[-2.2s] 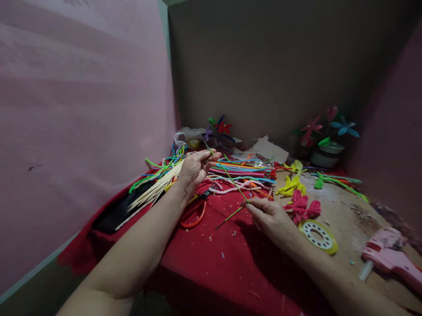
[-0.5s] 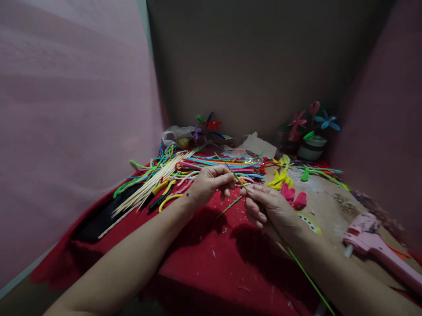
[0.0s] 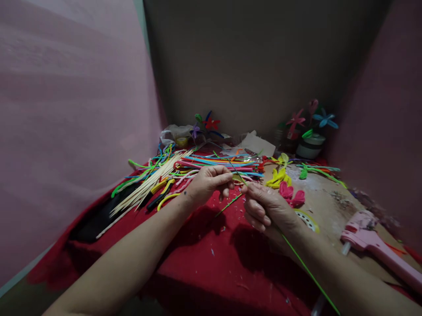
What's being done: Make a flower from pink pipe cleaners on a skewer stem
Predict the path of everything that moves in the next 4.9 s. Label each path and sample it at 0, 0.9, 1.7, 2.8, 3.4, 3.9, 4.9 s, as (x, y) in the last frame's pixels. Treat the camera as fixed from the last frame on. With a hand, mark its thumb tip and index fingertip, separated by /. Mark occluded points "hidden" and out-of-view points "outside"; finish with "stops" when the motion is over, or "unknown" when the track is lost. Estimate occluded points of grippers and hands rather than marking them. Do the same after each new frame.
thin green stem stick: (284, 236) (271, 203) (268, 190) (246, 191) (242, 188) (246, 186) (262, 170)
green floral tape strip: (237, 178) (236, 173) (225, 163) (236, 214) (230, 201) (228, 203) (225, 190)
left hand: (233, 175)/(232, 182) (223, 168)/(221, 175) (202, 154)/(201, 158) (245, 185)/(241, 196) (236, 182)/(232, 189) (235, 184)/(231, 189) (227, 180)/(223, 185)
right hand: (248, 185)/(244, 192) (262, 183)/(254, 192) (269, 184)/(255, 196) (243, 194)/(237, 210) (244, 191)/(239, 198) (250, 187)/(243, 194) (260, 172)/(255, 174)

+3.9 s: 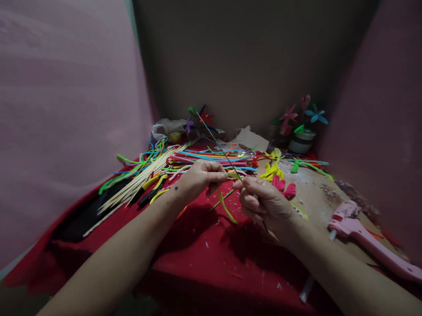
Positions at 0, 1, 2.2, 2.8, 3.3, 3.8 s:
thin green stem stick: (240, 179) (256, 163) (252, 169) (259, 155) (263, 163) (259, 167)
green floral tape strip: (222, 197) (219, 183) (202, 158) (204, 156) outside hidden
left hand: (229, 177)/(225, 183) (221, 174)/(217, 179) (193, 152)/(190, 157) (192, 151)/(194, 154) outside/(130, 292) (131, 284)/(137, 276)
right hand: (244, 180)/(237, 187) (254, 166)/(249, 168) (249, 174)/(248, 172) (252, 171)/(247, 166) (245, 181)/(240, 179) (238, 192)/(235, 190)

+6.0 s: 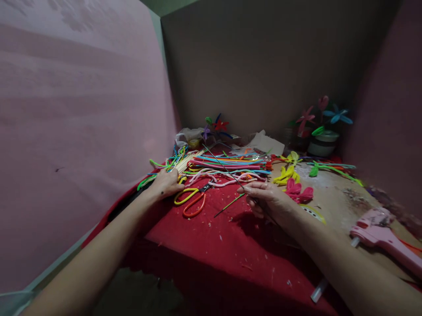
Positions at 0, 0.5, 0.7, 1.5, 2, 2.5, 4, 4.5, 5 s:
thin green stem stick: (243, 186) (243, 186) (245, 185) (242, 178) (243, 163) (252, 162) (247, 176) (249, 195) (250, 196)
yellow and black cutting pliers: (180, 180) (164, 171) (163, 177) (251, 171) (253, 167) (252, 167) (245, 185) (241, 190) (241, 193)
left hand: (185, 185)/(178, 179) (163, 166)/(169, 168) (164, 174)/(173, 171) (242, 183)/(239, 173) (230, 184)/(235, 171) (242, 185)/(243, 169) (216, 205)/(221, 196) (213, 207)/(221, 200) (218, 212)/(225, 202)
right hand: (245, 190)/(241, 193) (246, 190)/(240, 190) (247, 189)/(241, 189) (246, 194)/(244, 194) (248, 189)/(251, 190) (249, 188)/(253, 189) (249, 184)/(242, 184) (246, 192)/(233, 190) (247, 193)/(237, 196)

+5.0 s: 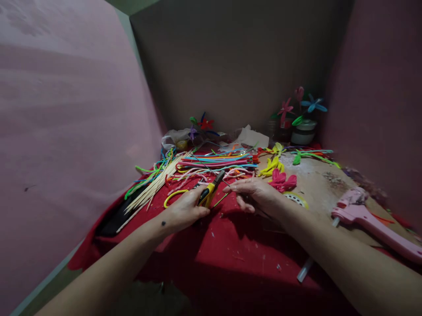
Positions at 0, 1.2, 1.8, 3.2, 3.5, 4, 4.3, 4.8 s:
thin green stem stick: (236, 191) (232, 194) (230, 193) (227, 191) (226, 193) (226, 193) (229, 193) (243, 184)
yellow and black cutting pliers: (210, 190) (209, 197) (207, 197) (206, 198) (207, 199) (207, 198) (206, 198) (203, 177)
left hand: (206, 210)/(213, 200) (200, 221)/(212, 208) (198, 219)/(210, 207) (200, 217)/(207, 207) (199, 220)/(209, 206) (201, 218)/(208, 208) (205, 220)/(210, 202) (203, 198)/(204, 192)
right hand: (233, 189)/(224, 193) (229, 194)/(222, 199) (228, 195)/(218, 192) (223, 194)/(216, 190) (225, 195)/(216, 191) (225, 195)/(216, 192) (224, 193)/(215, 191) (219, 175)/(217, 176)

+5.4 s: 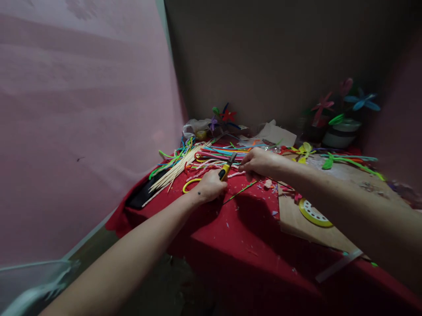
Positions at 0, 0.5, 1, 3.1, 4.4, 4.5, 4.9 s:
thin green stem stick: (252, 169) (252, 176) (265, 183) (236, 192) (243, 189) stops
yellow and black cutting pliers: (226, 169) (229, 173) (191, 170) (184, 180) stops
left hand: (225, 187)/(225, 184) (227, 189)/(227, 184) (201, 178)/(192, 175) unknown
right hand: (240, 172)/(246, 178) (243, 176)/(248, 182) (263, 170)/(256, 164) (255, 182)/(253, 178) (284, 162)/(282, 156) (285, 163)/(283, 157) (332, 135)/(317, 153)

